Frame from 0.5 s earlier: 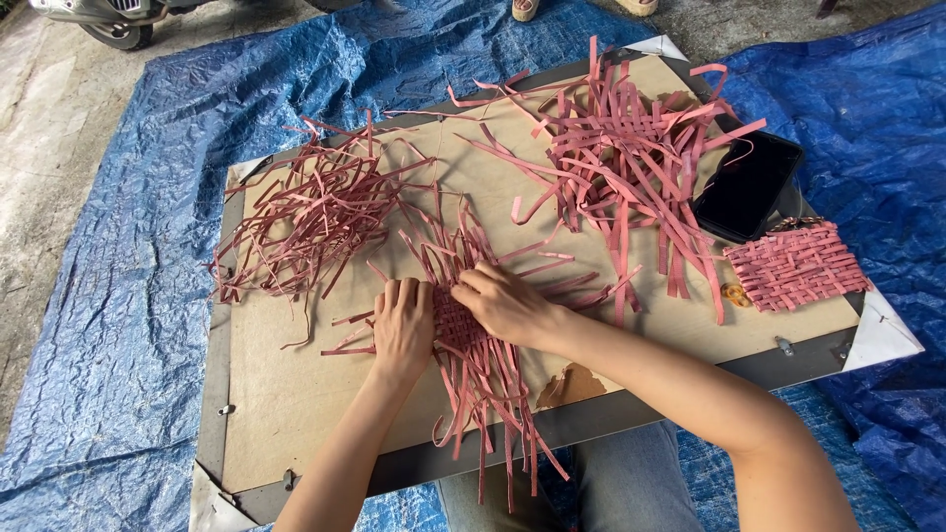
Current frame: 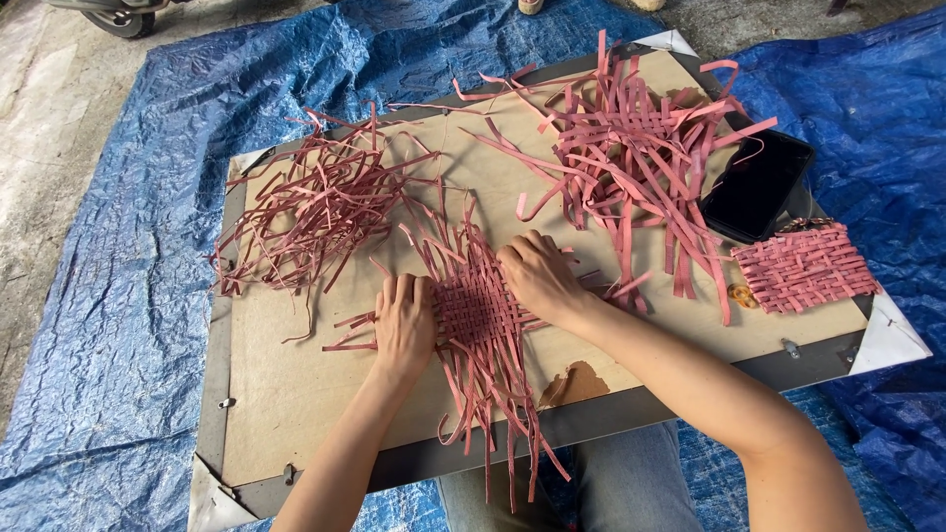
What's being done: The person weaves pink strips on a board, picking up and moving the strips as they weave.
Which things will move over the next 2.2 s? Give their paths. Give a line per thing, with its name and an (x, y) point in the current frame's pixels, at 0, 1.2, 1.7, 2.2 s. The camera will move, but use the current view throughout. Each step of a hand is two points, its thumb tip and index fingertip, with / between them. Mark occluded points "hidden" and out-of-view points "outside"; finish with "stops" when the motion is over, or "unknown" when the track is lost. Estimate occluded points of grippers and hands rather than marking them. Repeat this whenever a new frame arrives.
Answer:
left hand: (414, 302)/(427, 296) (438, 295)/(434, 298) (438, 294)/(436, 296) (500, 332)/(474, 286)
right hand: (506, 266)/(503, 259) (508, 283)/(504, 280) (513, 280)/(518, 282) (508, 359)/(502, 275)

